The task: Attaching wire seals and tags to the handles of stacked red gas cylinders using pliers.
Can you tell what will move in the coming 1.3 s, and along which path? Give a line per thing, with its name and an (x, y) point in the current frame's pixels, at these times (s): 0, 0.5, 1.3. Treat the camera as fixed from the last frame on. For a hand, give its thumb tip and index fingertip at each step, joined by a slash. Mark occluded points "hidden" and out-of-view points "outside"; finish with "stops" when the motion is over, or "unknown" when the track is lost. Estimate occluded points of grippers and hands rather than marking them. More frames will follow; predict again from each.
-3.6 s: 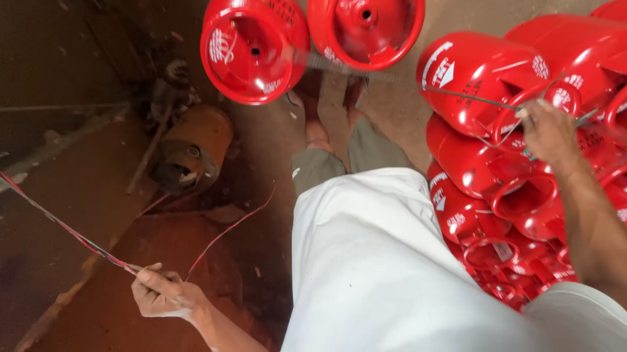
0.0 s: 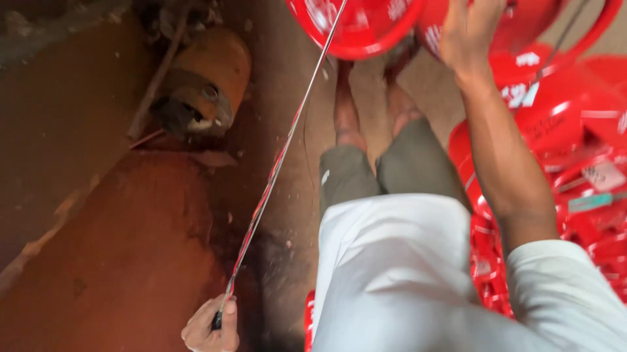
red and white twisted wire probe with taped handle: (286, 147) (273, 159) (281, 124)
long ribbed steel rod: (563, 37) (563, 37) (547, 119)
left hand: (227, 303)/(223, 296) (229, 280)/(221, 280) (252, 177)/(240, 167)

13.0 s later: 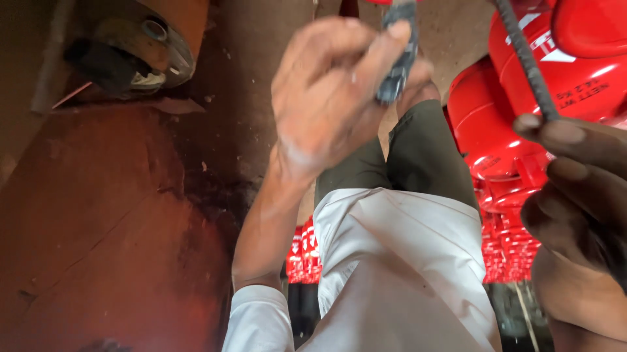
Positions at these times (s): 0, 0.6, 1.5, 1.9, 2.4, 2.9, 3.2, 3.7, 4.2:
red and white twisted wire probe with taped handle: (402, 10) (503, 6) hidden hidden (208, 78) outside outside outside outside
long ribbed steel rod: (524, 54) outside outside (548, 29) outside outside outside outside outside
right hand: (595, 192)/(598, 158) (623, 141)/outside (522, 117)/(517, 82) (551, 104)/(554, 84) (548, 111)/(572, 101) (545, 110)/(562, 103) (546, 111)/(562, 103) (547, 113)/(569, 107) (571, 162)/(624, 142)

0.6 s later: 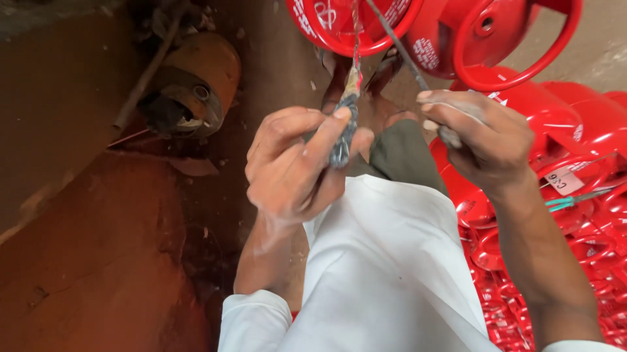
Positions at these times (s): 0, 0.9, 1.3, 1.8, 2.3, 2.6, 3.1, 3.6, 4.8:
red and white twisted wire probe with taped handle: (357, 54) (397, 28) (416, 46) (255, 77) (249, 46) (281, 62) (291, 70) (318, 45) (321, 34)
long ribbed steel rod: (400, 47) (400, 59) (407, 73) (402, 50) (399, 45) (399, 47) (409, 45) (448, 48) (365, 16)
left hand: (358, 130)/(344, 109) (400, 68)/(420, 31) (430, 119)/(454, 97) (97, 210)/(108, 188) (159, 170)/(165, 162) (228, 173)/(234, 166) (235, 163)/(238, 165) (295, 98)/(285, 83) (372, 16)/(359, 10)
right hand: (439, 112)/(433, 104) (421, 124)/(403, 99) (432, 114)/(415, 96) (429, 116)/(422, 101) (429, 117)/(421, 104) (430, 118)/(422, 105) (429, 118)/(425, 106) (437, 136)/(445, 115) (530, 176)/(539, 187)

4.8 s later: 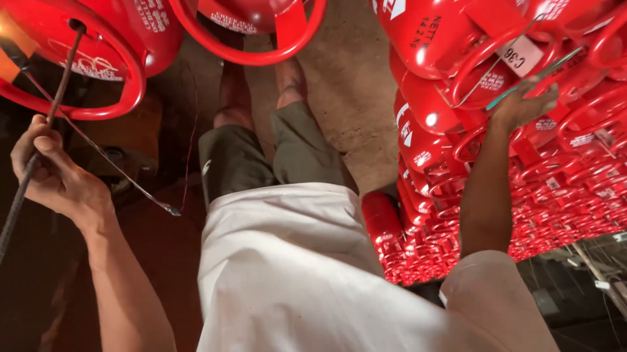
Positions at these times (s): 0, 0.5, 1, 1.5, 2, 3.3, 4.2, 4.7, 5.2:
long ribbed steel rod: (41, 137) (84, 236) (89, 202) (67, 160) (49, 144) (68, 134) (85, 122) (82, 114) (78, 110)
thin hooked metal wire: (495, 61) (495, 61) (437, 129) (364, 71) (359, 62) (364, 48) (367, 47) (352, 43) (227, 28)
left hand: (39, 140)/(39, 130) (93, 132)/(86, 124) (84, 144)/(54, 139) (83, 161)/(52, 148) (68, 189)/(39, 170) (87, 219)/(44, 216) (97, 229)/(55, 223) (80, 216)/(67, 227) (72, 223)/(63, 235)
right hand: (523, 76)/(546, 82) (564, 99)/(544, 102) (435, 124)/(436, 119) (349, 110)/(356, 111) (350, 100)/(351, 101) (358, 86)/(360, 87) (361, 85)/(361, 87) (335, 84)/(341, 83) (216, 71)/(214, 46)

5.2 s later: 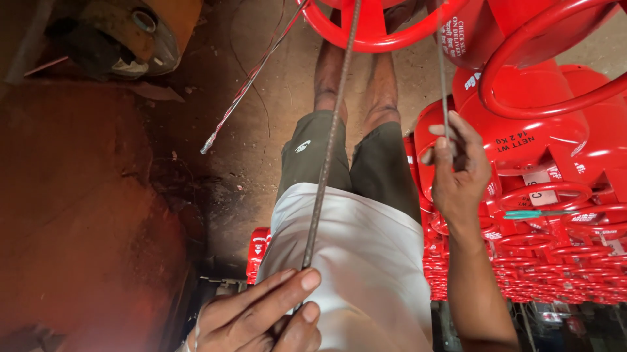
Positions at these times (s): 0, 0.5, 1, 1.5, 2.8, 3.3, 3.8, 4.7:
red and white twisted wire probe with taped handle: (269, 54) (269, 54) (269, 54) (269, 54) (222, 99) (218, 105) (214, 106) (221, 109)
long ribbed steel rod: (333, 127) (329, 125) (328, 130) (333, 134) (315, 138) (304, 131) (306, 134) (298, 139)
thin hooked metal wire: (444, 88) (437, 70) (430, 89) (198, 154) (149, 151) (139, 166) (139, 173) (144, 191)
left hand: (306, 293)/(297, 311) (293, 303)/(285, 320) (307, 309)/(298, 324) (308, 309)/(309, 322) (197, 170)/(189, 164) (202, 170)/(197, 162) stops
right hand: (441, 140)/(452, 116) (432, 131)/(446, 107) (410, 169)/(407, 152) (295, 275)/(296, 249) (296, 248)/(279, 237) (293, 264)/(267, 240) (280, 255)/(273, 247) (253, 266)/(264, 270)

